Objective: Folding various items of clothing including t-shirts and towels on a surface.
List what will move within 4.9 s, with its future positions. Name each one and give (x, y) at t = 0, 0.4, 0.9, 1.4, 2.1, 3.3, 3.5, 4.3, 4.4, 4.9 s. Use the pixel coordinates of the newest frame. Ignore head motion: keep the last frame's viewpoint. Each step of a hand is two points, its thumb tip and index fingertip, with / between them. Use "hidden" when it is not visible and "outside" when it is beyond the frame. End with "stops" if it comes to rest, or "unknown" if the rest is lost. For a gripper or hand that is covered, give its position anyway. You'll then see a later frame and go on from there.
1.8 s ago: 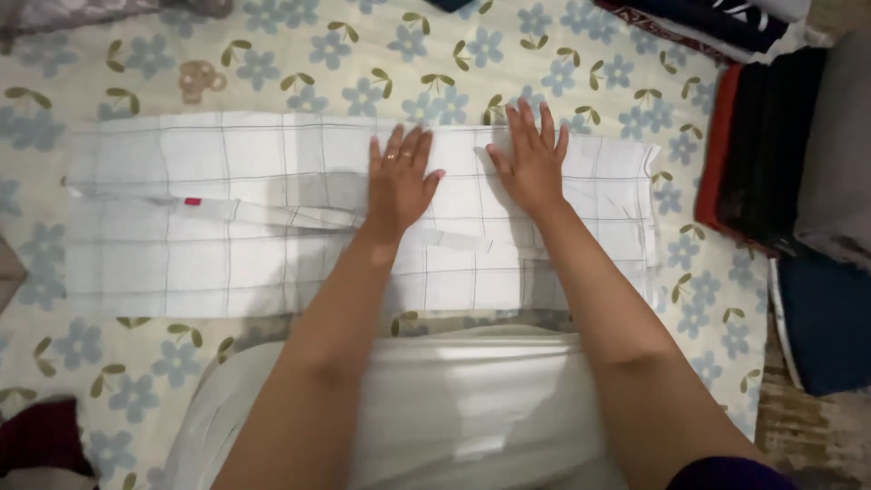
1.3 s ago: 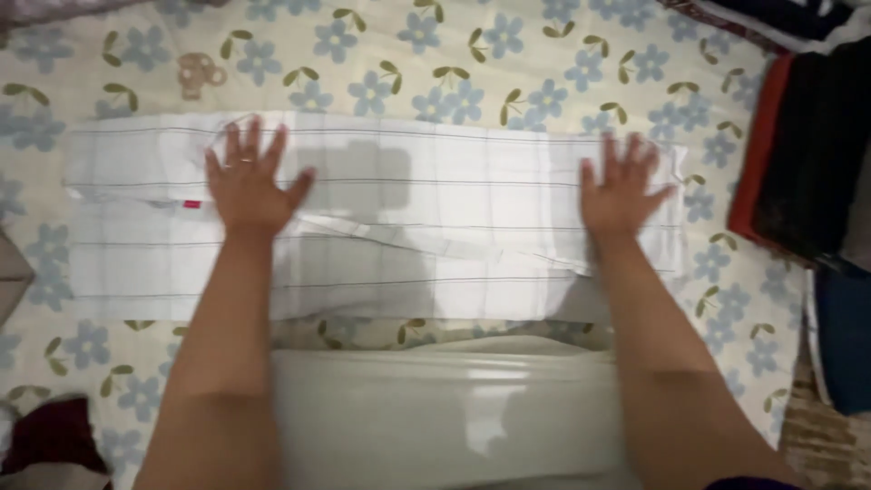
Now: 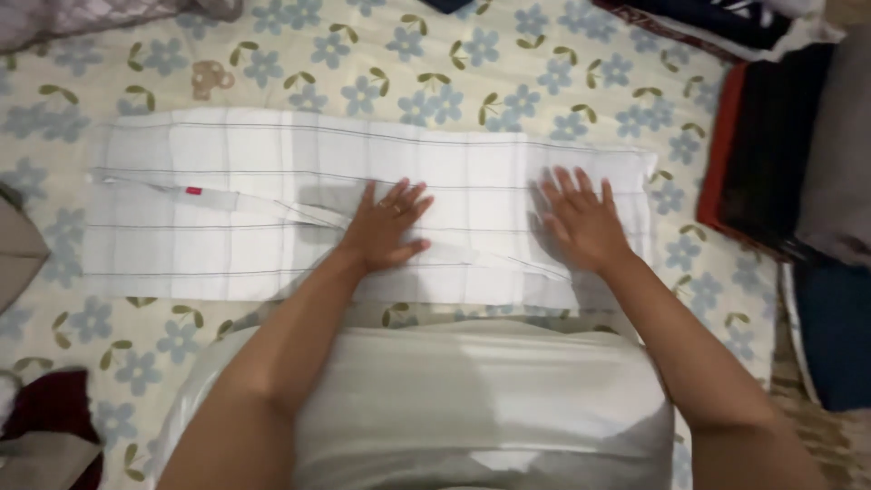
white checked cloth: (370, 215) (370, 215) (355, 211) (445, 218) (447, 218) (441, 204) (441, 211) (522, 224) stops
left hand: (427, 246)/(429, 200) (233, 172)/(205, 141) (101, 151)/(74, 148) (334, 151)/(336, 138) (305, 194)/(287, 163) (277, 183)/(255, 177) (296, 166)/(279, 151) (382, 227)/(375, 220) (402, 229)/(396, 226) (408, 226)/(412, 204)
right hand: (549, 219)/(546, 184) (567, 167)/(592, 141) (579, 168)/(603, 143) (399, 158)/(388, 156) (371, 194)/(381, 152) (310, 213)/(327, 171) (293, 173)/(317, 150) (507, 196)/(521, 191) (503, 198)/(539, 182) (406, 207)/(405, 183)

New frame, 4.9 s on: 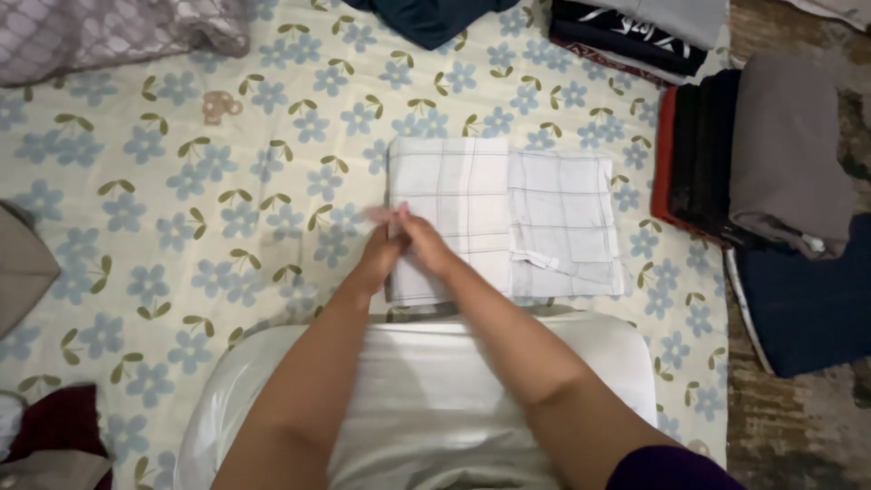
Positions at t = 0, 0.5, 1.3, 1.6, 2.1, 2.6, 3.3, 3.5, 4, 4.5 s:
white checked cloth: (501, 222) (485, 236) (457, 218) (449, 219) (402, 231) (393, 248) (418, 224) (411, 226) (408, 227) (425, 204)
left hand: (406, 233)/(407, 217) (398, 224)/(400, 220) (396, 157)/(386, 140) (413, 171)/(397, 146) (338, 228)/(325, 217) (315, 244)/(305, 239) (355, 223)/(339, 210) (341, 216)/(313, 199) (377, 204)/(367, 176) (350, 221)/(325, 207)
right hand: (405, 212)/(402, 195) (426, 295)/(443, 243) (461, 267)/(480, 272) (459, 267)/(479, 260) (471, 240)/(479, 245) (449, 272)/(450, 281) (493, 200)/(503, 207) (478, 209)/(496, 188) (443, 206)/(459, 181) (514, 226)/(519, 221)

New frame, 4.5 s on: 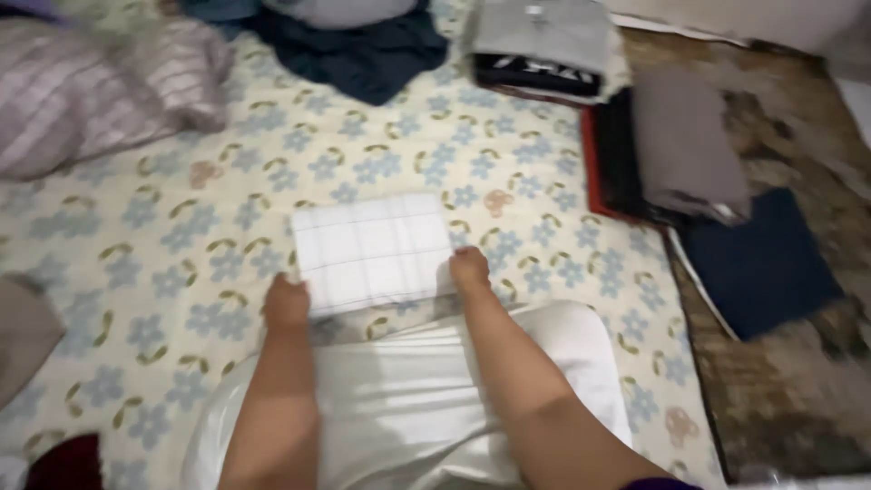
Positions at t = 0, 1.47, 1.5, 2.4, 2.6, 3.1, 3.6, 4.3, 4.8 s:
white checked cloth: (374, 253) (339, 276) (339, 276) (339, 276) (339, 276) (339, 276) hidden hidden hidden
folded gray-brown garment: (687, 143) (660, 135) (661, 136) (455, 206) (362, 268) (359, 292) (361, 283) stops
left hand: (305, 280)/(281, 272) (346, 294)/(326, 262) (346, 295)/(326, 263) (319, 296)/(420, 287) (191, 298)/(277, 258) (271, 281)/(243, 298) (287, 291)/(286, 305) (275, 251)/(288, 253) (262, 258)/(262, 257)
right hand: (455, 256)/(459, 251) (670, 155)/(656, 149) (670, 155)/(656, 148) (536, 195)/(526, 196) (449, 259)/(439, 254) (418, 266)/(417, 269) (411, 248)/(409, 254) (419, 218)/(418, 225) (431, 214)/(434, 215)

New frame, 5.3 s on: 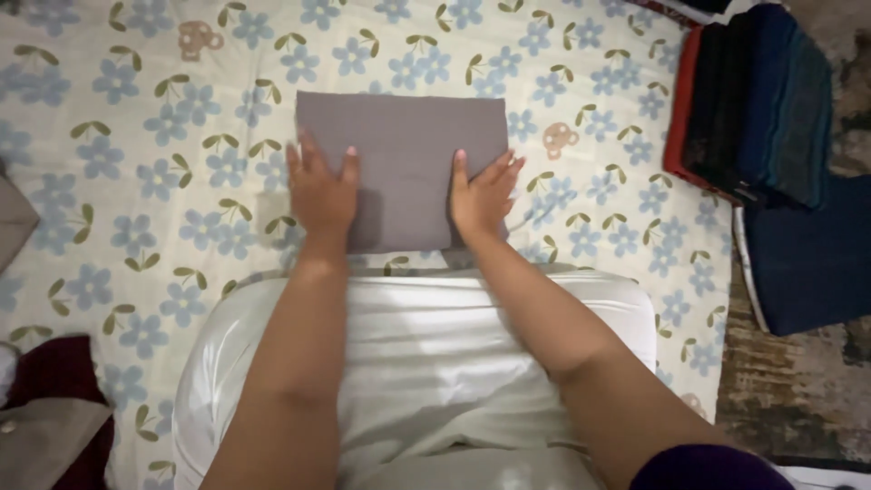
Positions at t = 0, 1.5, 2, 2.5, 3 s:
folded gray-brown garment: (401, 170) (734, 276) (716, 270) (704, 261) (704, 253)
left hand: (354, 157)/(305, 135) (791, 226)/(755, 194) (772, 208)/(738, 189) (343, 179)/(336, 163) (110, 421)/(96, 410)
right hand: (458, 153)/(515, 151) (689, 352)/(722, 329) (706, 325)/(682, 303) (707, 311)/(684, 286) (664, 290)/(625, 271)

